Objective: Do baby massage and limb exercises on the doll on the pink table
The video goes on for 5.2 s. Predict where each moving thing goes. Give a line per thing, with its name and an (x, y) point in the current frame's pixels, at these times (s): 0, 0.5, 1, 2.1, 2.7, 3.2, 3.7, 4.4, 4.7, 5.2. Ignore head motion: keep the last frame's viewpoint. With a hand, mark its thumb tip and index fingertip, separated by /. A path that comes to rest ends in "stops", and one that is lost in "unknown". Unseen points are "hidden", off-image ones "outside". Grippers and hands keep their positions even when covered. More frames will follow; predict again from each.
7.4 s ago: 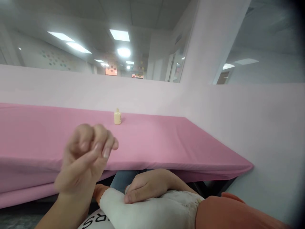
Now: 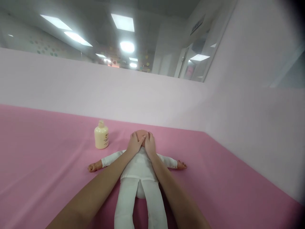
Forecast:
left hand: (144, 135)/(138, 133) (140, 138)/(140, 131) (138, 136)/(140, 131) stops
right hand: (147, 133)/(147, 131) (143, 137)/(140, 131) (142, 137)/(142, 130) (142, 137)/(143, 129) (142, 137)/(146, 130) (142, 136)/(143, 130) unknown

